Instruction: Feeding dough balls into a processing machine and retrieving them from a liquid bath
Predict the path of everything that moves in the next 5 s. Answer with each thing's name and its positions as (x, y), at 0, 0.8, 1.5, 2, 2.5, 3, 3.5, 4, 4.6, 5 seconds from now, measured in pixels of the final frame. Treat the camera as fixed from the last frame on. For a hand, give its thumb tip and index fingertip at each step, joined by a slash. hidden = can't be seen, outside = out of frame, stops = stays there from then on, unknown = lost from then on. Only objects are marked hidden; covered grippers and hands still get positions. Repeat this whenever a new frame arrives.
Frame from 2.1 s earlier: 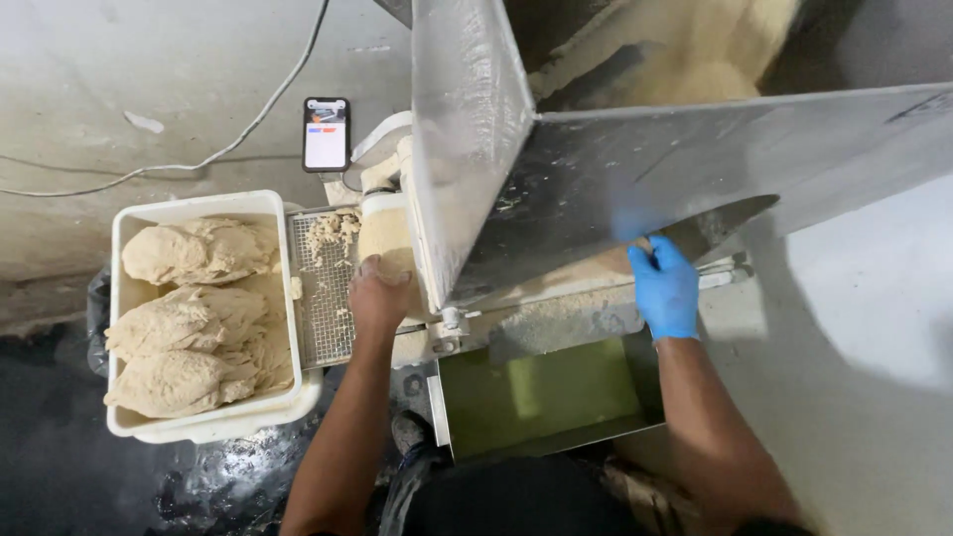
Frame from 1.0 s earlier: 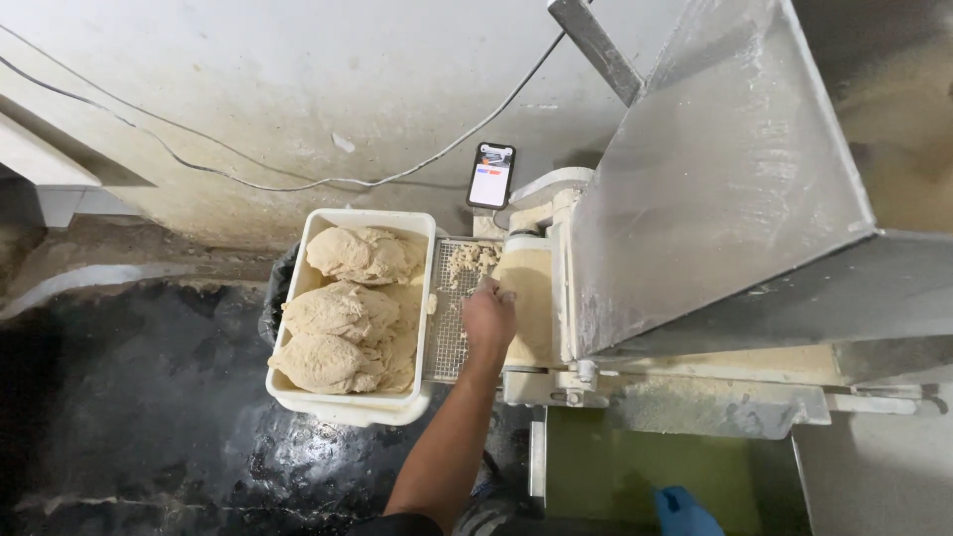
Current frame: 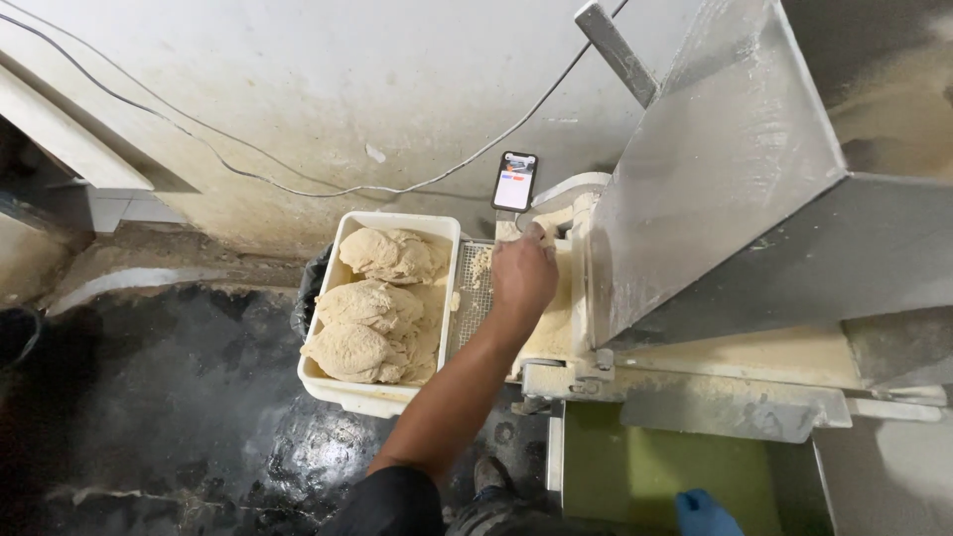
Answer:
flat beige cutlet: (542, 268) (412, 223) (388, 253) stops
flat beige cutlet: hidden hidden hidden (526, 329) (516, 284) (479, 346) (609, 410) (650, 313) (623, 304) (623, 304)
flat beige cutlet: hidden hidden hidden hidden hidden hidden hidden hidden (634, 429) (650, 455)
left hand: (545, 248)/(541, 234) (381, 198)/(386, 172) (354, 232)/(344, 226) (525, 313)/(519, 310) (496, 269)/(504, 263) (492, 351)/(487, 351) (627, 415)/(626, 393) (655, 330)/(658, 316) (594, 477)/(586, 452) (604, 464)/(601, 443)
right hand: (678, 494)/(682, 502) (683, 494)/(687, 508) (687, 512)/(693, 525) (685, 512)/(691, 530) (680, 497)/(685, 511) (659, 472)/(688, 450) (610, 454)/(619, 434) (639, 440)/(649, 434) (630, 429)/(622, 425) (651, 456)/(642, 460)

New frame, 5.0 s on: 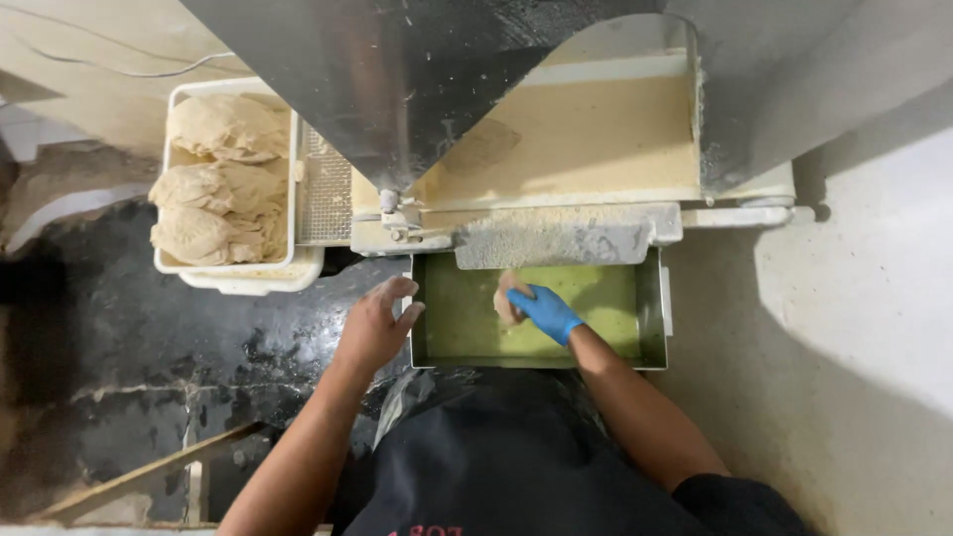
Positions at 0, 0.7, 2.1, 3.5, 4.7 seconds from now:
flat beige cutlet: (479, 149) hidden (379, 163) (241, 123) (229, 127)
flat beige cutlet: (509, 298) (524, 356) (528, 173) hidden (389, 180)
left hand: (418, 309)/(413, 290) (336, 186)/(331, 184) (371, 153)/(368, 150) (203, 100)/(209, 107) (393, 170)/(379, 168)
right hand: (505, 298)/(505, 303) (528, 353)/(530, 349) (522, 190)/(536, 160) (548, 338)/(554, 335) (508, 322)/(524, 304)

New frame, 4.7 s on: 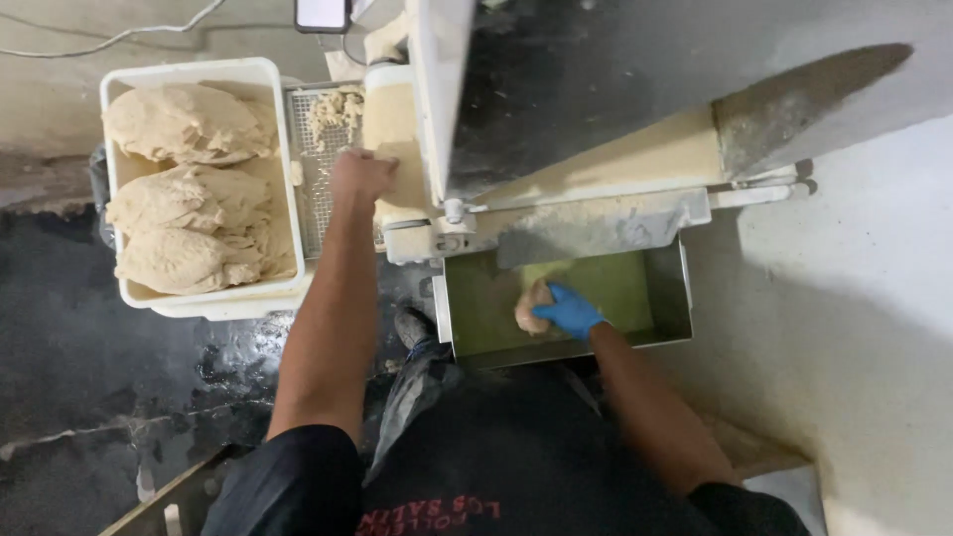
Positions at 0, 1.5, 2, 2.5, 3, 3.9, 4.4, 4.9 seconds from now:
flat beige cutlet: (390, 176) (363, 159) (360, 135) (340, 205) (502, 272) (569, 149) hidden hidden
flat beige cutlet: (533, 307) hidden (538, 284) (522, 301) (542, 316) (537, 301) (529, 296) (522, 290)
left hand: (401, 166)/(381, 163) (361, 146)/(348, 132) (351, 124)/(342, 105) (334, 211)/(331, 192) (498, 277)/(506, 255) (495, 298)/(493, 277) (423, 335)/(418, 323) (390, 265)/(382, 260)
right hand: (528, 311)/(535, 290) (536, 265)/(556, 267) (530, 282)/(541, 269) (530, 303)/(518, 277) (555, 311)/(535, 293) (536, 296)/(522, 288) (515, 292)/(534, 267) (525, 302)/(529, 300)

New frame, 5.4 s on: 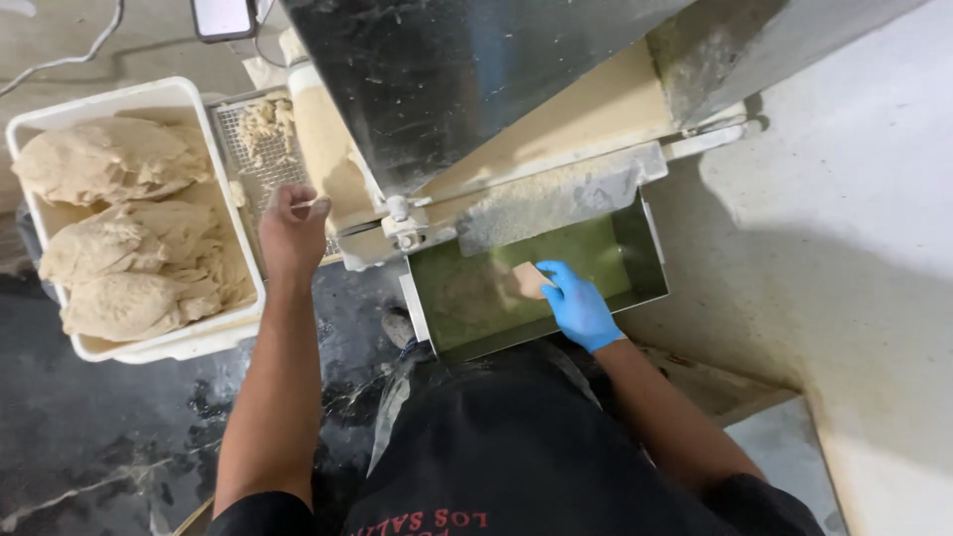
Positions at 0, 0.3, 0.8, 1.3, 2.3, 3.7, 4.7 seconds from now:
flat beige cutlet: hidden (330, 169) (336, 176) (306, 150) (278, 145) (98, 152) (98, 152)
flat beige cutlet: (532, 280) (555, 273) (578, 260) (571, 255) hidden hidden (341, 164)
left hand: (325, 203)/(311, 198) (347, 168)/(321, 159) (342, 151)/(320, 163) (307, 149)/(288, 145) (262, 138)/(241, 117) (343, 153)/(325, 147) (346, 152)/(330, 151)
right hand: (544, 287)/(540, 267) (580, 269)/(572, 258) (602, 252)/(594, 242) (606, 241)/(598, 229) (532, 115)/(540, 118) (508, 287)/(513, 275) (503, 283)/(507, 275)

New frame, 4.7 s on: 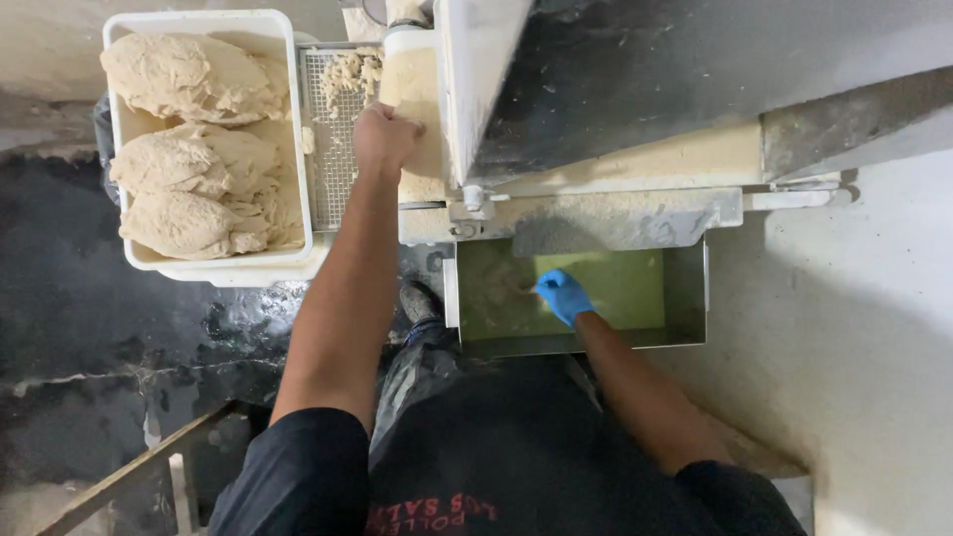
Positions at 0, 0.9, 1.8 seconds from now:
flat beige cutlet: (412, 137) (385, 104) (366, 75)
flat beige cutlet: (530, 290) (530, 296) (541, 307)
left hand: (421, 126)/(405, 122) (370, 95)/(367, 87) (328, 46)/(344, 28)
right hand: (534, 288)/(539, 281) (540, 289)/(531, 278) (552, 318)/(541, 306)

